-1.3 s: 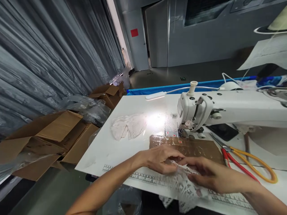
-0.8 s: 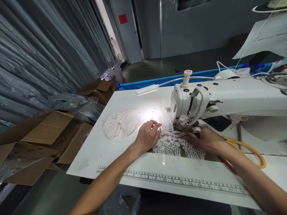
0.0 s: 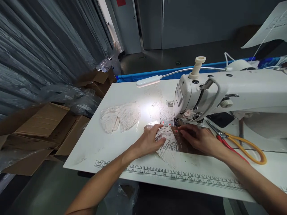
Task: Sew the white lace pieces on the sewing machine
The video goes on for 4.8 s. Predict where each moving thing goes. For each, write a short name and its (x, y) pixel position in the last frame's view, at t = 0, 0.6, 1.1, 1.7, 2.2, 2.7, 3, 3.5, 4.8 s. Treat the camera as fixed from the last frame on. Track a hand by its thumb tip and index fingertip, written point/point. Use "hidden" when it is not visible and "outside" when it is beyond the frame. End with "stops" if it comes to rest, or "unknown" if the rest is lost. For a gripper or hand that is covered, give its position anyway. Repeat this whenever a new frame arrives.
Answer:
white lace piece: (168, 145) (168, 142) (166, 143) (165, 140) (164, 142) (164, 141) (168, 147) (167, 148) (169, 142)
left hand: (168, 140)/(164, 127) (167, 137)/(161, 124) (166, 138)/(160, 126) (165, 137)/(159, 125) (159, 131)/(159, 127) (160, 131)/(157, 126) (169, 139)/(171, 135) (169, 142)/(171, 134) (174, 136)/(175, 126)
right hand: (180, 133)/(176, 132) (181, 140)/(173, 130) (179, 140)/(172, 131) (184, 148)/(171, 141) (183, 148)/(171, 142) (181, 147)/(170, 143) (181, 147)/(170, 143) (182, 147)/(170, 142) (184, 142)/(174, 134)

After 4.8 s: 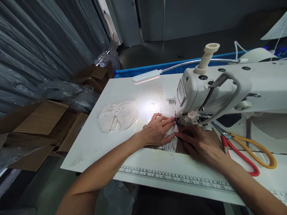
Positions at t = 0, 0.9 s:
left hand: (174, 136)/(176, 125) (176, 137)/(176, 132)

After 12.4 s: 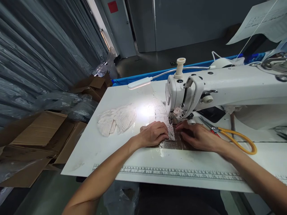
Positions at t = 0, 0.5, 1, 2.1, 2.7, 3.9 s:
white lace piece: (165, 122) (164, 122) (165, 121) (163, 123) (163, 120) (162, 116)
left hand: (169, 138)/(167, 139) (171, 136)/(170, 134) (170, 137)/(171, 138) (168, 147)/(167, 144) (168, 149)/(170, 140) (170, 141)/(170, 127)
right hand: (183, 134)/(175, 131) (177, 138)/(174, 135) (182, 143)/(171, 141) (180, 135)/(171, 130) (181, 134)/(171, 130) (181, 133)/(171, 126)

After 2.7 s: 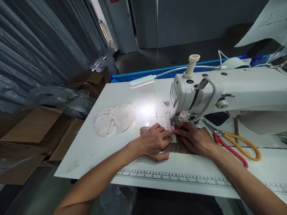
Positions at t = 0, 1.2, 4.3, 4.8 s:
white lace piece: hidden hidden (120, 120) outside
left hand: (169, 152)/(171, 142) (171, 143)/(171, 129) (124, 124)/(126, 123) outside

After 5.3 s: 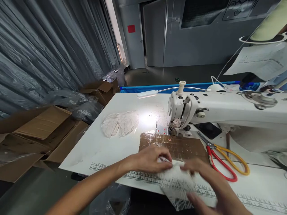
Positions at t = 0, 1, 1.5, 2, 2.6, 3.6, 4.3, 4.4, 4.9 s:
white lace piece: (178, 184) (176, 151) (161, 153) (159, 149) (158, 148) (159, 149) (161, 153) (161, 154) (163, 152)
left hand: (172, 168)/(172, 166) (166, 156)/(167, 145) (157, 145)/(157, 135) (156, 142)/(154, 133) (157, 142)/(153, 132) (156, 141)/(153, 131) (165, 150)/(168, 143) (165, 150)/(168, 142) (168, 148)/(168, 139)
right hand: (184, 193)/(178, 161) (179, 144)/(187, 148) (175, 143)/(171, 139) (174, 144)/(168, 135) (175, 150)/(166, 143) (176, 156)/(166, 151) (176, 156)/(166, 151) (176, 156)/(165, 151) (176, 153)/(166, 147)

